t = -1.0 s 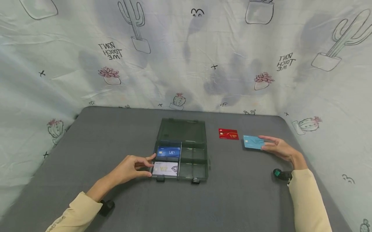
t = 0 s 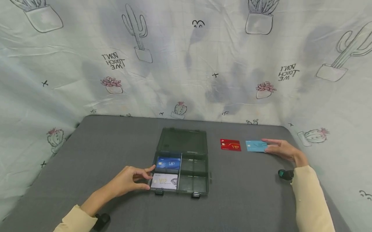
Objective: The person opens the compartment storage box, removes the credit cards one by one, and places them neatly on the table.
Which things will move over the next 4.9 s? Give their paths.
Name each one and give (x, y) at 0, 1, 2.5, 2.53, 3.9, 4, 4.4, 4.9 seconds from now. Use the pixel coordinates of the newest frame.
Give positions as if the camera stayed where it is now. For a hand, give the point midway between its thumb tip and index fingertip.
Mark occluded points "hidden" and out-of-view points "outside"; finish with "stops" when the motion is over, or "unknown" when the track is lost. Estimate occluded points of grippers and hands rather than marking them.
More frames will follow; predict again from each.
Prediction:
right hand: (264, 146) (262, 144) (265, 145) (266, 145) (238, 173) (232, 176) (207, 180) (179, 179)

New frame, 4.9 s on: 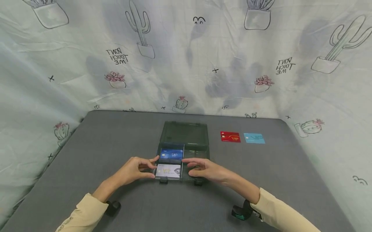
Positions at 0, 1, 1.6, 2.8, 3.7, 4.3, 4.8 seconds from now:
white VIP card: (168, 171) (168, 171) (169, 169) (166, 173) (169, 170) (168, 170) (178, 163)
right hand: (183, 168) (174, 173) (176, 172) (174, 175) (172, 163) (169, 171) (182, 164)

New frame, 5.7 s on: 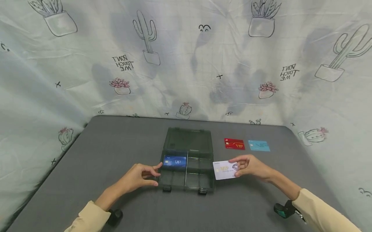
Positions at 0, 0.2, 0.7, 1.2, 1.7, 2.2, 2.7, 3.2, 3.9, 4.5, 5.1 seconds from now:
white VIP card: (226, 169) (234, 170) (239, 169) (240, 163) (240, 162) (239, 163) (238, 165) (238, 166) (237, 163) stops
right hand: (231, 171) (239, 173) (244, 171) (246, 162) (244, 164) (243, 165) (243, 167) (242, 167) (241, 165) (243, 165) (245, 150)

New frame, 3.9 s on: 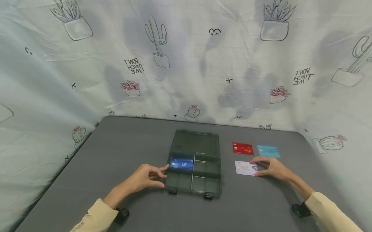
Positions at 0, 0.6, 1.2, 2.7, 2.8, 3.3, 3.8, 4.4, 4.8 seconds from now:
right hand: (251, 170) (252, 170) (254, 155) (201, 159) (198, 159) (190, 161) (187, 164) (187, 167) (188, 162)

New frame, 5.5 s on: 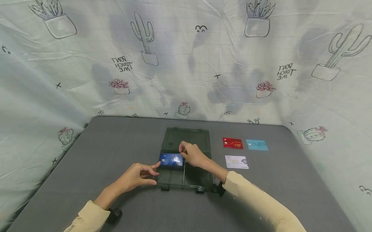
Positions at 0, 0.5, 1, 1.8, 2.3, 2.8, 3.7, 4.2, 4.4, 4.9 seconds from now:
dark blue VIP card: (171, 159) (170, 159) (171, 159) (177, 158) (188, 163) (200, 165) (221, 172) (235, 175) (242, 176) (252, 177)
right hand: (178, 155) (174, 155) (173, 160) (182, 157) (194, 163) (207, 165) (227, 172) (242, 175) (248, 176) (260, 177)

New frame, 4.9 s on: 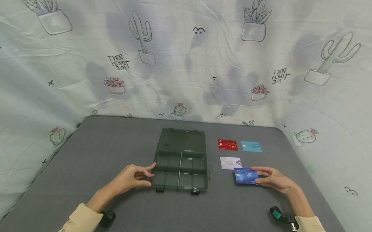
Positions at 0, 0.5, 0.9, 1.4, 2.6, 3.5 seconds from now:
dark blue VIP card: (246, 176) (255, 172) (258, 170) (260, 167) stops
right hand: (254, 176) (263, 174) (266, 172) (267, 168) stops

